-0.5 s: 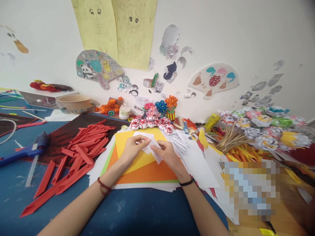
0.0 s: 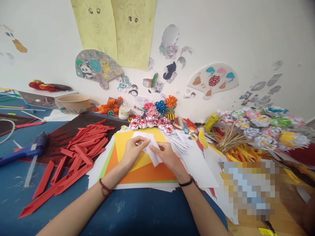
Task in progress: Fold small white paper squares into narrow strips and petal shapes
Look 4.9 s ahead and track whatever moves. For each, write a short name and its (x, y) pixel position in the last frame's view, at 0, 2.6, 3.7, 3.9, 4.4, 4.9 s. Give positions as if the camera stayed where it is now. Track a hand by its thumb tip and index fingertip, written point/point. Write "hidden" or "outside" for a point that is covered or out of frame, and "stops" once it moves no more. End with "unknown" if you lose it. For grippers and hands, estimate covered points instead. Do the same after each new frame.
small folded white paper: (154, 151) (158, 153) (158, 136) (157, 138) (153, 137) (154, 137)
left hand: (150, 140)/(149, 144) (152, 144)/(150, 147) (152, 143)/(150, 144) (155, 145)/(151, 146) (155, 145)/(151, 150) (147, 147)/(152, 150)

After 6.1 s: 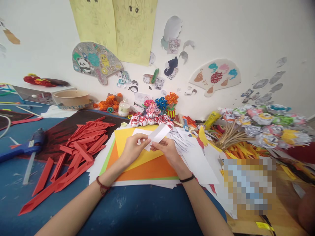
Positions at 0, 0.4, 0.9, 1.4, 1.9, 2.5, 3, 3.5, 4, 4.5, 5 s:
left hand: (150, 140)/(150, 142) (151, 140)/(150, 143) (151, 139)/(151, 144) (153, 139)/(152, 146) (153, 140)/(150, 147) (154, 141)/(150, 147) (153, 140)/(151, 147) (154, 140)/(150, 148) (153, 140)/(151, 148) (151, 139)/(152, 147) (157, 143)/(155, 151)
right hand: (153, 143)/(151, 140) (153, 143)/(151, 141) (155, 141)/(153, 143) (156, 140)/(157, 147) (156, 141)/(156, 147) (157, 141)/(156, 147) (156, 141)/(156, 147) (156, 141)/(155, 145) stops

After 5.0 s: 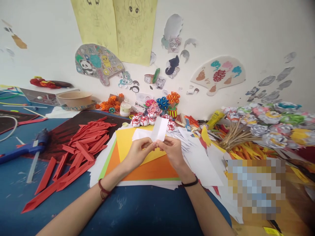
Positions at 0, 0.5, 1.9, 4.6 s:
small folded white paper: (159, 130) (161, 130) (156, 128) (152, 131)
left hand: (158, 143)/(155, 151) (158, 143)/(156, 150) (154, 139)/(152, 144) unknown
right hand: (157, 141)/(156, 142) (158, 140)/(157, 142) (155, 143)/(154, 144) (156, 143)/(154, 149)

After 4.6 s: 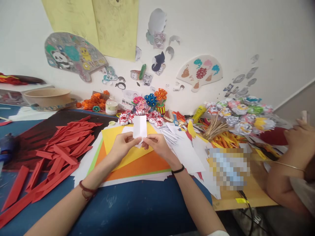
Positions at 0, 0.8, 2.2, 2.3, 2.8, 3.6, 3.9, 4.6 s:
small folded white paper: (140, 127) (140, 129) (141, 127) (142, 127) (138, 130) (139, 143) (140, 147) (137, 147)
right hand: (144, 139)/(143, 145) (147, 135)/(144, 144) (145, 137)/(144, 145) (145, 137)/(144, 144) (147, 133)/(146, 139) (146, 140)/(144, 142) (145, 143)/(144, 145) (141, 140)/(141, 143)

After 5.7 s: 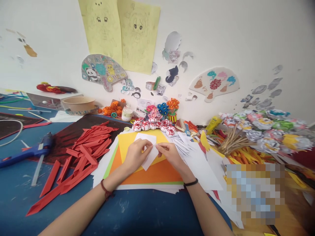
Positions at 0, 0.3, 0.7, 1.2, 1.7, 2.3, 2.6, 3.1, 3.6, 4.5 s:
right hand: (156, 146)/(154, 150) (157, 146)/(155, 147) (158, 146)/(157, 150) (160, 143)/(157, 147) (159, 144)/(158, 145) (158, 144)/(156, 146) (159, 143)/(156, 145) (163, 140)/(159, 139) (154, 149)/(154, 152) (156, 148)/(156, 150)

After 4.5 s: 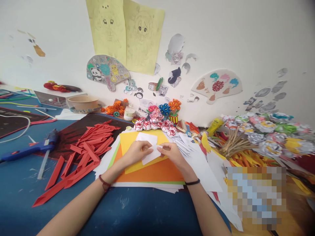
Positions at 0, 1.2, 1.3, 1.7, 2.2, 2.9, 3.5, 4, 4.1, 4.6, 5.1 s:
left hand: (153, 149)/(152, 151) (150, 143)/(152, 142) (150, 144)/(153, 142) (151, 144)/(153, 142) (150, 144)/(150, 146) (152, 147)/(155, 144) (151, 140)/(152, 142) (153, 142)/(153, 146) (154, 143)/(153, 145) (153, 143)/(151, 146) (153, 143)/(151, 148)
right hand: (157, 148)/(157, 149) (154, 150)/(151, 148) (154, 150)/(150, 147) (154, 150)/(151, 146) (153, 150)/(151, 146) (154, 148)/(152, 146) (155, 147)/(152, 145) (154, 148)/(153, 148) (154, 148)/(153, 149) (153, 148)/(154, 153) (154, 147)/(155, 154)

